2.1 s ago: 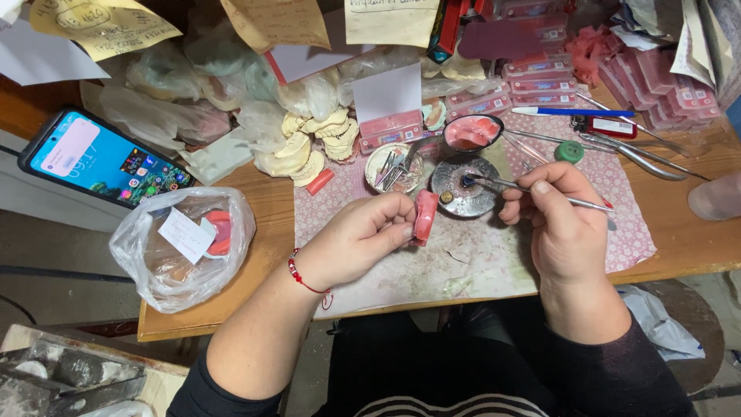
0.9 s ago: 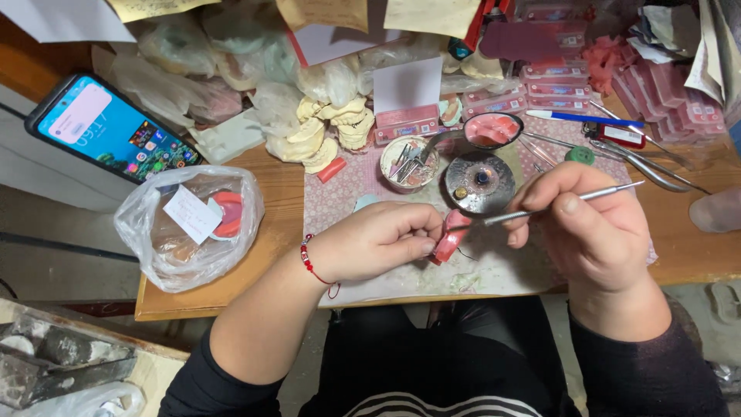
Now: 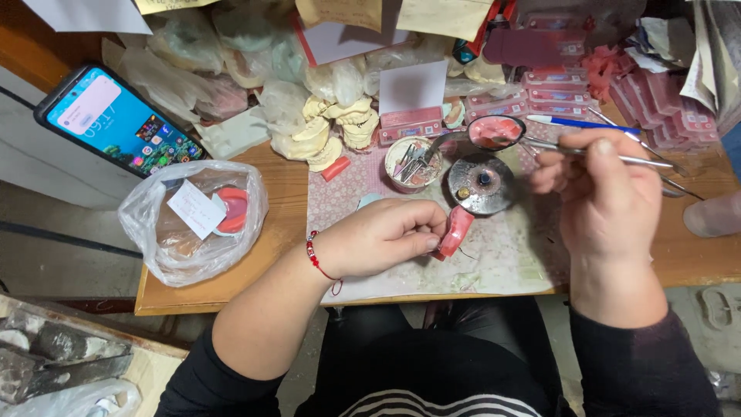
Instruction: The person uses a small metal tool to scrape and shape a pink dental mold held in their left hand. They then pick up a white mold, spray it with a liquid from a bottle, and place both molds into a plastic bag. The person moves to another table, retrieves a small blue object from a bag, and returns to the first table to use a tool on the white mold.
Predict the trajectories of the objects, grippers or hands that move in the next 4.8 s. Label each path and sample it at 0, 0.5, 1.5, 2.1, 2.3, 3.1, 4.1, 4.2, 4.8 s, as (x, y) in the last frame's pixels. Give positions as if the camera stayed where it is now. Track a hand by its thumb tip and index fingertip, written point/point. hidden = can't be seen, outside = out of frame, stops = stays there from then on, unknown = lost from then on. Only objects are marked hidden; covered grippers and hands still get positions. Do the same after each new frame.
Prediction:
metal wax carving tool: (585, 153) (575, 157) (533, 221) (524, 247) (521, 247) (523, 223) (555, 203) (557, 202) (560, 165)
pink wax dental mold: (454, 232) (451, 221) (451, 221) (449, 216) (449, 216) (449, 219) (439, 208) stops
left hand: (437, 241)/(436, 244) (434, 232)/(433, 233) (434, 231)/(433, 235) (436, 226)/(433, 229) (434, 227)/(434, 228) (434, 228)/(436, 228) (435, 207)/(433, 214) (434, 206)/(433, 214) (432, 207)/(425, 220)
right hand: (596, 140)/(569, 141) (591, 146)/(560, 148) (556, 223)/(523, 216) (537, 259)/(515, 241) (539, 263)/(515, 242) (533, 234)/(520, 211) (558, 193)/(540, 188) (560, 194)/(541, 187) (574, 157)/(555, 155)

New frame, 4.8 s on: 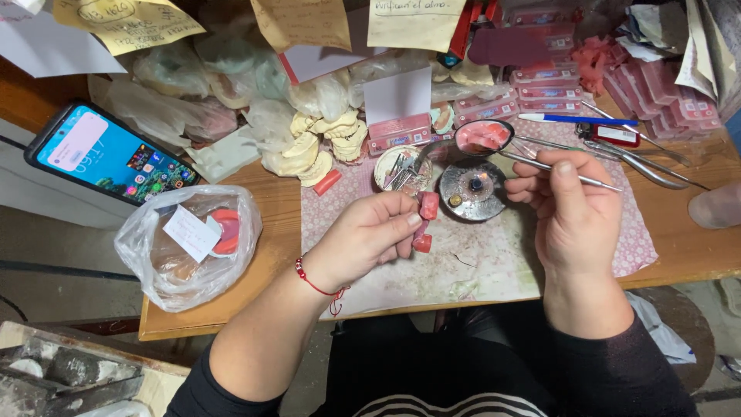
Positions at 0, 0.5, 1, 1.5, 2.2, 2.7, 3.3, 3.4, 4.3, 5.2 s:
metal wax carving tool: (549, 169) (512, 227) (513, 225) (509, 240) (543, 206) (550, 204) (548, 204) (548, 204) (548, 205) (506, 251)
left hand: (420, 220)/(414, 233) (424, 224)/(415, 237) (423, 224)/(416, 236) (422, 226)/(416, 235) (418, 220)/(415, 233) (421, 220)/(418, 233) (419, 220)/(416, 232) (419, 220)/(419, 230) (420, 222)/(419, 233) (422, 227)/(430, 232)
right hand: (561, 161)/(543, 159) (530, 232)/(509, 220) (527, 231)/(505, 217) (525, 253)/(501, 233) (552, 208)/(535, 191) (542, 198)/(536, 191) (541, 200)/(537, 192) (541, 200)/(536, 193) (539, 203)/(534, 194) (493, 265)/(473, 247)

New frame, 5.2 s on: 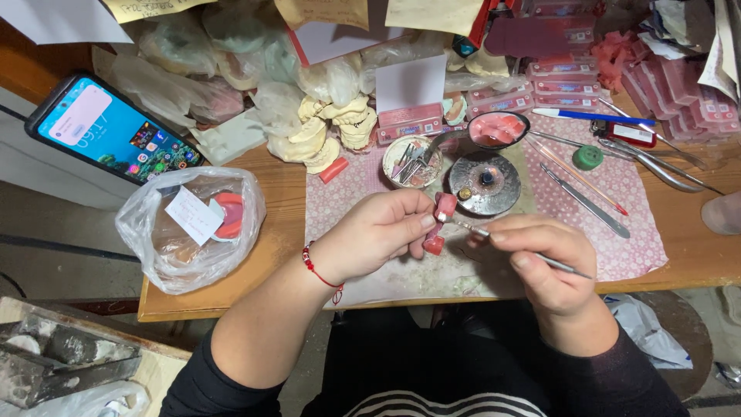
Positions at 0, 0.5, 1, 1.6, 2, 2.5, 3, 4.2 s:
metal wax carving tool: (519, 248) (518, 241) (522, 228) (515, 246) (519, 234) (529, 222) (565, 174) (501, 221)
pink wax dental mold: (440, 222) (441, 224) (443, 226) (442, 226) (442, 228) (435, 215) (427, 204) (444, 247)
left hand: (432, 220)/(439, 225) (436, 223)/(442, 228) (435, 225)/(439, 233) (434, 226)/(440, 232) (436, 227)/(443, 233) (430, 214)/(437, 221) (417, 205)/(426, 208) (424, 242)/(437, 229)
right hand: (506, 262)/(484, 243) (511, 255)/(488, 232) (526, 238)/(500, 214) (515, 260)/(489, 238) (516, 249)/(494, 225) (517, 224)/(498, 208) (552, 174)/(549, 163) (457, 255)/(482, 223)

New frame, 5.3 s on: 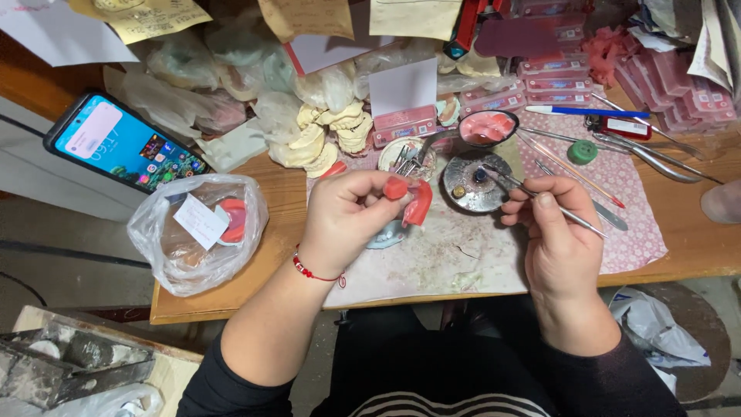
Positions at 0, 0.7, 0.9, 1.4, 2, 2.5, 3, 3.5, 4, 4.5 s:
metal wax carving tool: (543, 200) (541, 201) (540, 201) (541, 202) (525, 234) (507, 239) (507, 239) (509, 236) (514, 241) (516, 243)
pink wax dental mold: (412, 199) (413, 204) (414, 204) (420, 207) (428, 213) stops
left hand: (402, 198)/(403, 189) (408, 198)/(414, 184) (410, 200)/(416, 186) (412, 204)/(414, 195) (420, 212)/(421, 207) stops
right hand: (542, 195)/(530, 185) (536, 195)/(526, 186) (535, 195)/(525, 186) (535, 197)/(526, 188) (529, 237)/(503, 218) (507, 250)/(486, 231) (505, 245)/(485, 227) (505, 244)/(484, 225) (513, 248)/(489, 231) (517, 250)/(494, 232)

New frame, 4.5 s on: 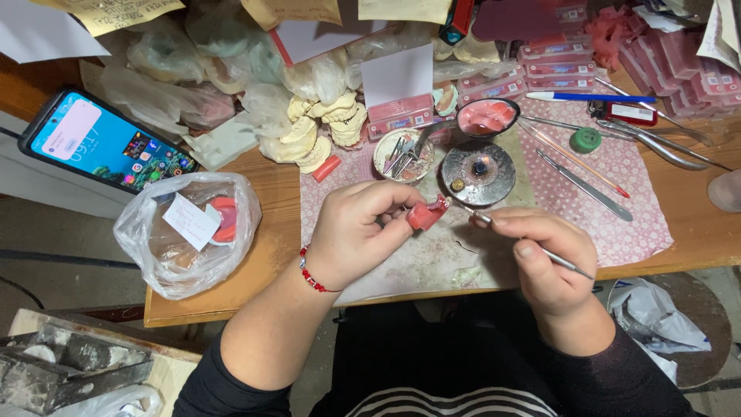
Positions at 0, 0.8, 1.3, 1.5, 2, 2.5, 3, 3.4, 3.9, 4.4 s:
metal wax carving tool: (519, 240) (516, 243) (574, 181) (572, 153) (577, 163) (546, 203) (546, 195) stops
pink wax dental mold: (426, 214) (425, 218) (421, 216) (416, 214) (403, 200) (343, 185) (324, 219) (340, 207) (337, 206) (331, 211)
left hand: (419, 212)/(419, 209) (419, 213)/(419, 211) (411, 215)/(413, 209) (408, 211)/(407, 204) (398, 199)/(393, 187) (337, 177)/(338, 169) (340, 247)/(325, 187) (354, 229)/(333, 177) (355, 225)/(332, 179) (346, 230)/(330, 191)
right hand: (520, 248)/(495, 229) (513, 251)/(489, 230) (556, 174)/(536, 156) (558, 151)/(555, 144) (561, 162)/(555, 155) (549, 208)/(538, 202) (416, 254)/(416, 244) (395, 252)/(395, 243) (393, 251)/(395, 240) (434, 258)/(449, 259)

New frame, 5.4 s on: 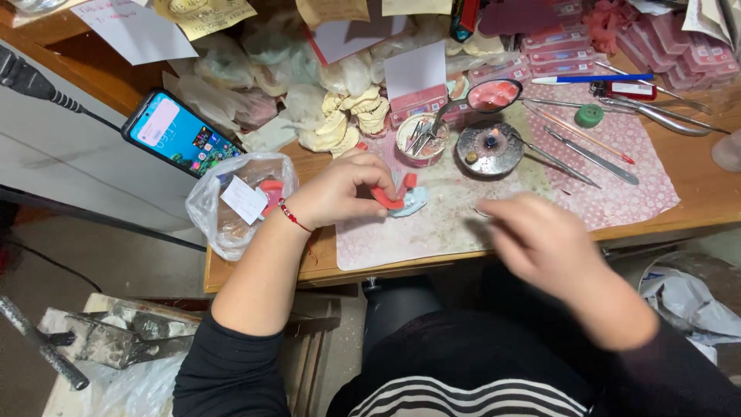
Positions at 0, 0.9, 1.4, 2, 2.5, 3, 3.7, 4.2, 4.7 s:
pink wax dental mold: (395, 195) (403, 199) (399, 202) (393, 209) (387, 205) (389, 214) (388, 211) (382, 210) (376, 221)
pale blue-white dental cast: (409, 203) (409, 203) (409, 203) (393, 208) (386, 210) (390, 221) (392, 217) (380, 212) (377, 221)
left hand: (388, 216)/(392, 201) (392, 210)/(393, 200) (389, 211)/(390, 204) (400, 229)/(379, 179) (397, 229)/(376, 185) (394, 231)/(391, 204) (401, 240)/(386, 194) (392, 233)/(360, 185) (375, 231)/(354, 195)
right hand: (491, 227)/(479, 207) (422, 199)/(413, 182) (421, 202)/(412, 186) (428, 209)/(420, 161) (417, 210)/(402, 201) (415, 199)/(395, 197) (422, 200)/(400, 189) (435, 203)/(406, 164) (448, 201)/(419, 177)

